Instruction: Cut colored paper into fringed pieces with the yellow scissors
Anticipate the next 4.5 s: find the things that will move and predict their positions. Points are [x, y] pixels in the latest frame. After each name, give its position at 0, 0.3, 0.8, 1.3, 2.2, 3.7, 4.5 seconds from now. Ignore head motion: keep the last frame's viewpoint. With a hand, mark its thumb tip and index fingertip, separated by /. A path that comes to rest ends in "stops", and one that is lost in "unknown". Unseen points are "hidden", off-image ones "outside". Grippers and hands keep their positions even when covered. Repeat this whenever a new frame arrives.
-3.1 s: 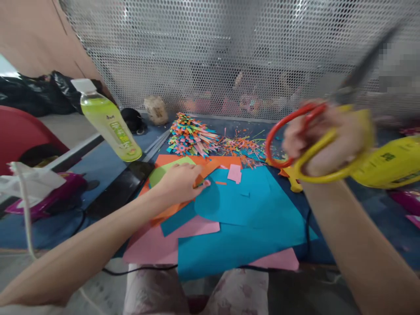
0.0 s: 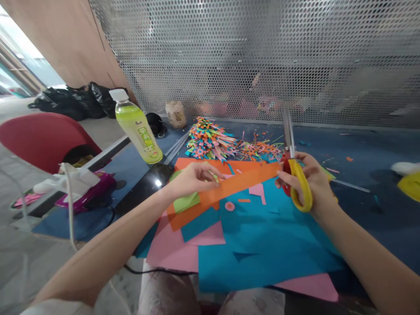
yellow and red handled scissors: [287, 166] [289, 166] [280, 168] [272, 181] [263, 193] stops
wide orange paper strip: [238, 183] [241, 202] [218, 167] [194, 142] [199, 149] [204, 153] [206, 152]
left hand: [221, 186]/[222, 180] [229, 209]/[231, 203] [221, 165]/[212, 165] [209, 153]/[199, 151] [217, 166]/[208, 159] [219, 167]/[212, 161] [219, 168]/[212, 161]

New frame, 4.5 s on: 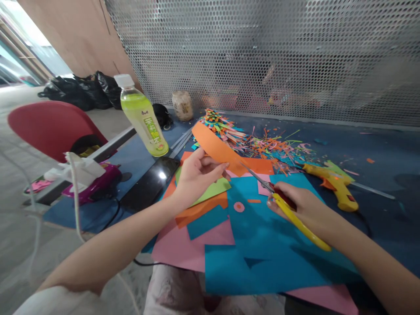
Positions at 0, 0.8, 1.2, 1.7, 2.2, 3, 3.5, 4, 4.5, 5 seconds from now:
wide orange paper strip: [217, 147] [217, 148] [219, 152] [220, 153] [223, 154] [223, 153] [224, 155] stops
left hand: [231, 165]/[223, 157] [230, 164]/[223, 156] [234, 167]/[222, 162] [234, 166]/[220, 163] [228, 156]/[221, 161] [233, 160]/[225, 162] [233, 163]/[224, 167] [227, 156]/[220, 163] [228, 158]/[222, 164] [231, 160]/[222, 167]

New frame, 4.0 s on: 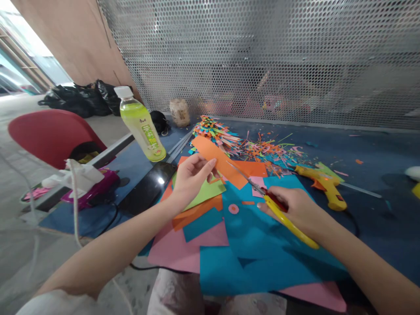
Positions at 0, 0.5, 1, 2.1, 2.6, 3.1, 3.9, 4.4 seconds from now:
wide orange paper strip: [220, 161] [217, 158] [218, 160] [221, 163] [222, 163] [223, 164] [227, 170] [226, 170]
left hand: [219, 160]/[213, 167] [220, 162]/[215, 168] [223, 163]/[216, 170] [225, 166]/[218, 172] [222, 162]/[217, 168] [224, 164]/[217, 171] [226, 169]/[220, 177] [227, 170]/[220, 178]
right hand: [256, 204]/[273, 209] [256, 204]/[273, 209] [256, 204]/[271, 208] [256, 204]/[270, 210] [255, 204]/[268, 209] [256, 203]/[271, 209] [256, 204]/[264, 208] [255, 204]/[264, 209]

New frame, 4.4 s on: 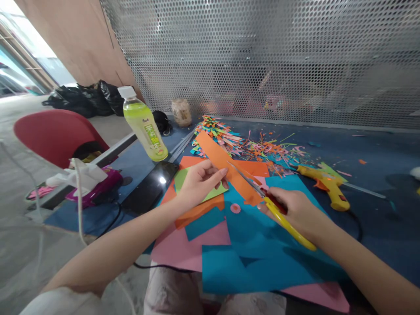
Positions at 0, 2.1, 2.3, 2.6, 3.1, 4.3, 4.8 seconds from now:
wide orange paper strip: [228, 169] [234, 178] [236, 181] [236, 180] [235, 182] [238, 188] [237, 191]
left hand: [229, 169]/[222, 177] [231, 171]/[223, 179] [233, 173]/[226, 179] [232, 174]/[226, 181] [228, 165]/[220, 174] [232, 173]/[225, 182] [236, 177]/[232, 183]
right hand: [257, 204]/[266, 209] [254, 204]/[262, 206] [255, 205]/[258, 203] [256, 205]/[260, 206] [254, 205]/[259, 204] [254, 205]/[259, 207] [254, 207]/[260, 209]

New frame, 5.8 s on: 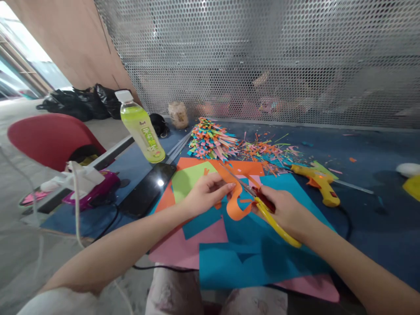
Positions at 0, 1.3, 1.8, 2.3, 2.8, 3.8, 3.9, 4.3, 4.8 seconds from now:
yellow and red handled scissors: [258, 199] [268, 188] [272, 182] [276, 179] [272, 185] [270, 187] [268, 189] [261, 195] [260, 196]
wide orange paper strip: [234, 192] [202, 203] [201, 211] stops
narrow orange paper strip: hidden [230, 190] [235, 191] [232, 162] [227, 149] [226, 161] [225, 160] [229, 173] [229, 173]
left hand: [236, 185]/[231, 194] [199, 177]/[196, 168] [225, 192]/[234, 182] [221, 168]/[219, 168] [214, 161]/[213, 160] [220, 169]/[219, 163] [219, 168]/[218, 161] [228, 175]/[221, 160] [228, 175]/[223, 162]
right hand: [248, 205]/[260, 207] [253, 193]/[272, 200] [257, 186]/[277, 194] [262, 183]/[280, 190] [260, 191]/[276, 197] [257, 194]/[273, 201] [256, 197]/[273, 202] [252, 203]/[262, 205] [251, 203]/[262, 207]

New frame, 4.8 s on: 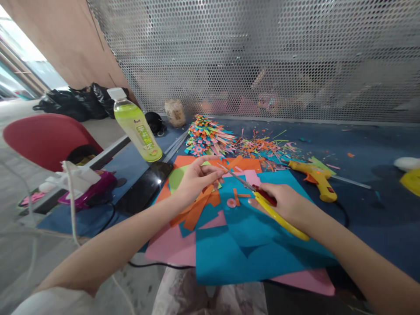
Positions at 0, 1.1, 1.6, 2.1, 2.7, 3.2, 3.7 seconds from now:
yellow and red handled scissors: [257, 192] [258, 198] [256, 201] [260, 188] [259, 193] stops
narrow orange paper strip: [224, 170] [218, 178] [217, 177] [212, 164] [212, 155] [216, 158] [217, 158]
left hand: [224, 172]/[219, 159] [221, 171]/[219, 160] [223, 173]/[220, 164] [214, 161]/[207, 156] [218, 158]/[207, 157] [223, 160]/[211, 162] [223, 161]/[210, 163]

